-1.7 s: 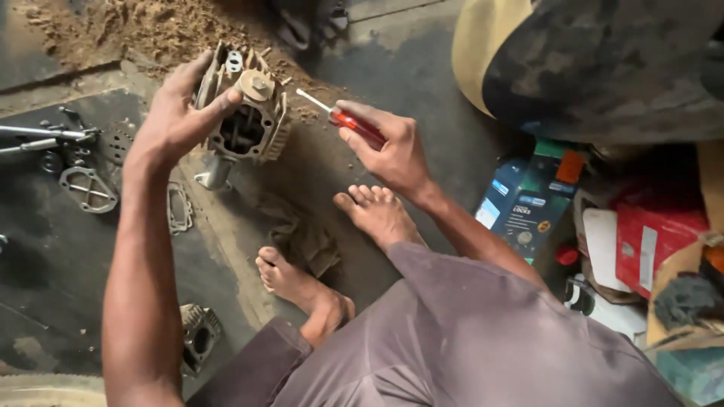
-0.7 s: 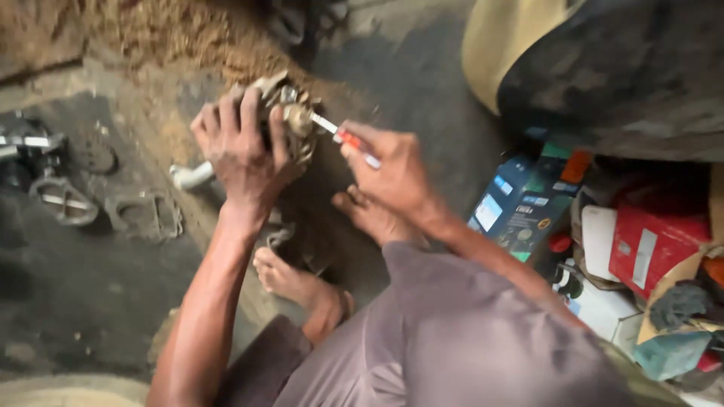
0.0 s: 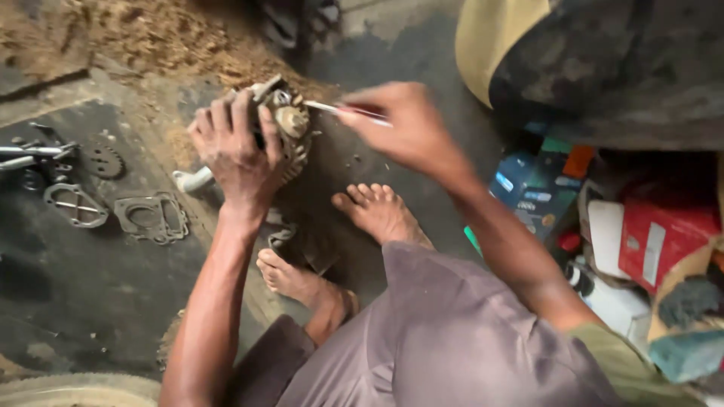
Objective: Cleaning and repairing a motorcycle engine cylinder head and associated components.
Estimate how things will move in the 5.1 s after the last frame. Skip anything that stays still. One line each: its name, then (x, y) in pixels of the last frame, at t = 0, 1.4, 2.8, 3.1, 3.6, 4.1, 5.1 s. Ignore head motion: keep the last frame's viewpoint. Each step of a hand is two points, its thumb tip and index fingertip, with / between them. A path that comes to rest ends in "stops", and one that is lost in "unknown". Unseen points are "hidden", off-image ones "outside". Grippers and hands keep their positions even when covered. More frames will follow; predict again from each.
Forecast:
red-handled screwdriver: (353, 112) (347, 131) (338, 132) (330, 120) (336, 117) (348, 111) (331, 105)
left hand: (265, 113)/(250, 95) (250, 112)/(237, 95) (250, 117)/(239, 100) (249, 117)/(239, 99) (253, 115)/(239, 101) (247, 115)/(234, 103) (251, 115)/(238, 97)
right hand: (335, 114)/(334, 102) (343, 133)/(342, 117) (341, 140)/(336, 115) (334, 128)/(329, 115) (342, 108)/(333, 110) (351, 119)/(342, 97) (324, 97)/(329, 100)

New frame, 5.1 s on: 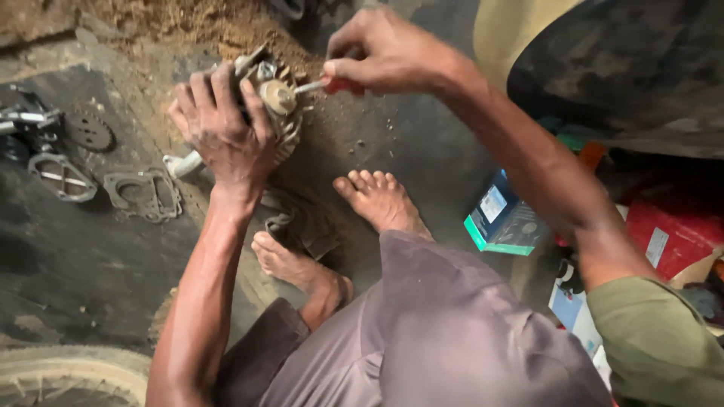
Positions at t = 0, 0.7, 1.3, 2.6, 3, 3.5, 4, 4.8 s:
red-handled screwdriver: (333, 83) (333, 74) (348, 85) (338, 86) (345, 86) (339, 83) (317, 67) (288, 152)
right hand: (326, 73)/(330, 76) (339, 81)/(344, 90) (347, 97)/(341, 76) (341, 83)/(334, 85) (341, 97)/(344, 78) (338, 96)/(344, 83) (320, 75)/(340, 63) (289, 159)/(293, 146)

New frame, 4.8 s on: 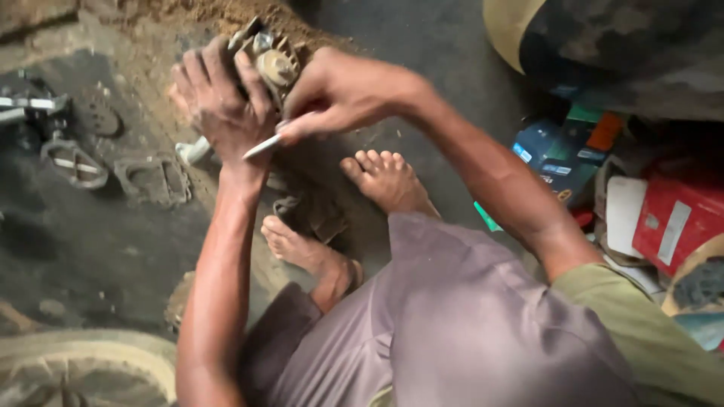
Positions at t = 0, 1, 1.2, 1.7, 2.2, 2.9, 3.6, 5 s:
red-handled screwdriver: (288, 133) (349, 27) (336, 54) (354, 92) (337, 65) (351, 89) (343, 85) (334, 90)
left hand: (237, 64)/(222, 43) (240, 68)/(224, 48) (239, 66)/(226, 45) (237, 66)/(222, 43) (238, 65)/(222, 44) (239, 66)/(223, 51) (238, 71)/(227, 58) (226, 65)/(212, 52)
right hand: (290, 140)/(293, 128) (343, 33)/(349, 14) (338, 68)/(334, 37) (352, 108)/(351, 86) (332, 69)/(338, 60) (356, 92)/(351, 98) (343, 88)/(345, 86) (342, 88)/(333, 93)

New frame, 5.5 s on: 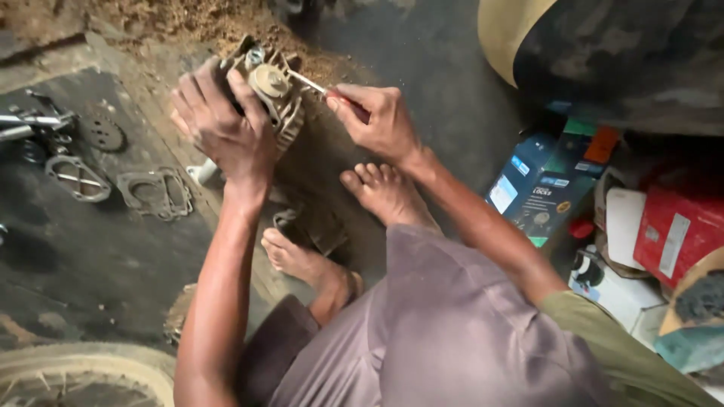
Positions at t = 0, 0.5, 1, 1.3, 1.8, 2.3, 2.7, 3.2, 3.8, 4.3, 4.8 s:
red-handled screwdriver: (334, 97) (350, 97) (318, 75) (322, 68) (293, 95) (328, 58) (317, 68) (320, 79) (324, 99) (317, 109) (299, 103)
right hand: (332, 94)/(333, 85) (346, 109)/(351, 93) (312, 80)/(327, 72) (320, 74)/(332, 66) (298, 108)/(304, 90) (326, 69)/(336, 42) (317, 80)/(331, 60) (316, 89)/(340, 70) (328, 118)/(327, 92) (331, 122)/(312, 90) (308, 112)/(300, 90)

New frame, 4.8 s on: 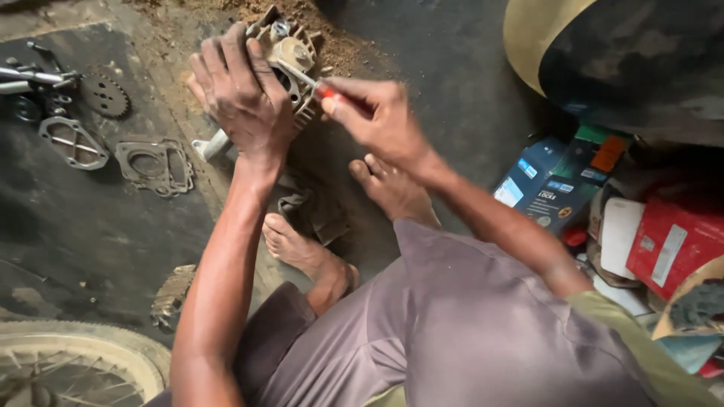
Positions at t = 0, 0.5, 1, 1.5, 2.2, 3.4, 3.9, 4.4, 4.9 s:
dirty finned cylinder head with intake pipe: (278, 75) (279, 76) (280, 78) (276, 75) (277, 71) (265, 119) (262, 117) stops
red-handled screwdriver: (325, 90) (353, 81) (350, 112) (334, 67) (343, 56) (343, 142) (368, 149) (345, 143) (337, 147)
left hand: (248, 41)/(240, 25) (251, 40)/(245, 25) (253, 43)/(246, 26) (251, 42)/(243, 28) (258, 44)/(249, 27) (281, 93)/(279, 81) (278, 92)/(273, 80) stops
right hand: (333, 101)/(326, 78) (358, 86)/(353, 64) (367, 122)/(367, 114) (333, 69)/(348, 60) (345, 60)/(351, 47) (336, 145)/(344, 143) (362, 157)/(369, 148) (333, 144)/(348, 137) (329, 153)/(348, 145)

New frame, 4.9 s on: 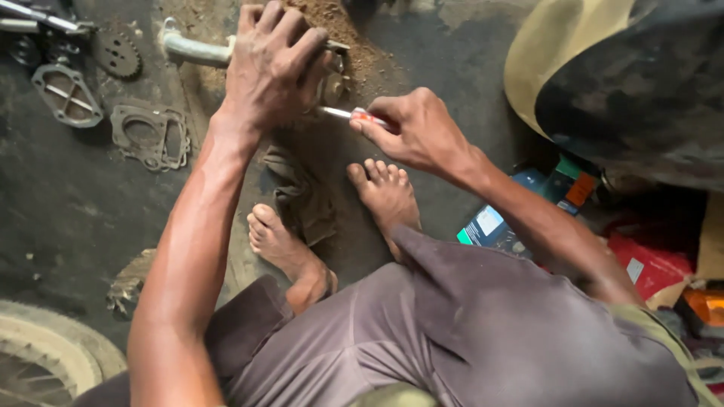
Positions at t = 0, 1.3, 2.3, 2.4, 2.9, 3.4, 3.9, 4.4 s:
dirty finned cylinder head with intake pipe: (296, 74) (298, 66) stops
red-handled screwdriver: (362, 118) (364, 108) (388, 74) (385, 69) (363, 82) (369, 69) stops
left hand: (320, 53)/(315, 40) (321, 54)/(322, 36) (287, 26)/outside (288, 27)/outside (282, 25)/outside stops
right hand: (355, 120)/(371, 119) (364, 113)/(365, 104) (392, 83)/(392, 55) (384, 85)/(382, 54) (367, 91)/(367, 62) (368, 81)/(369, 54) (370, 77)/(370, 54) (369, 74)/(367, 49)

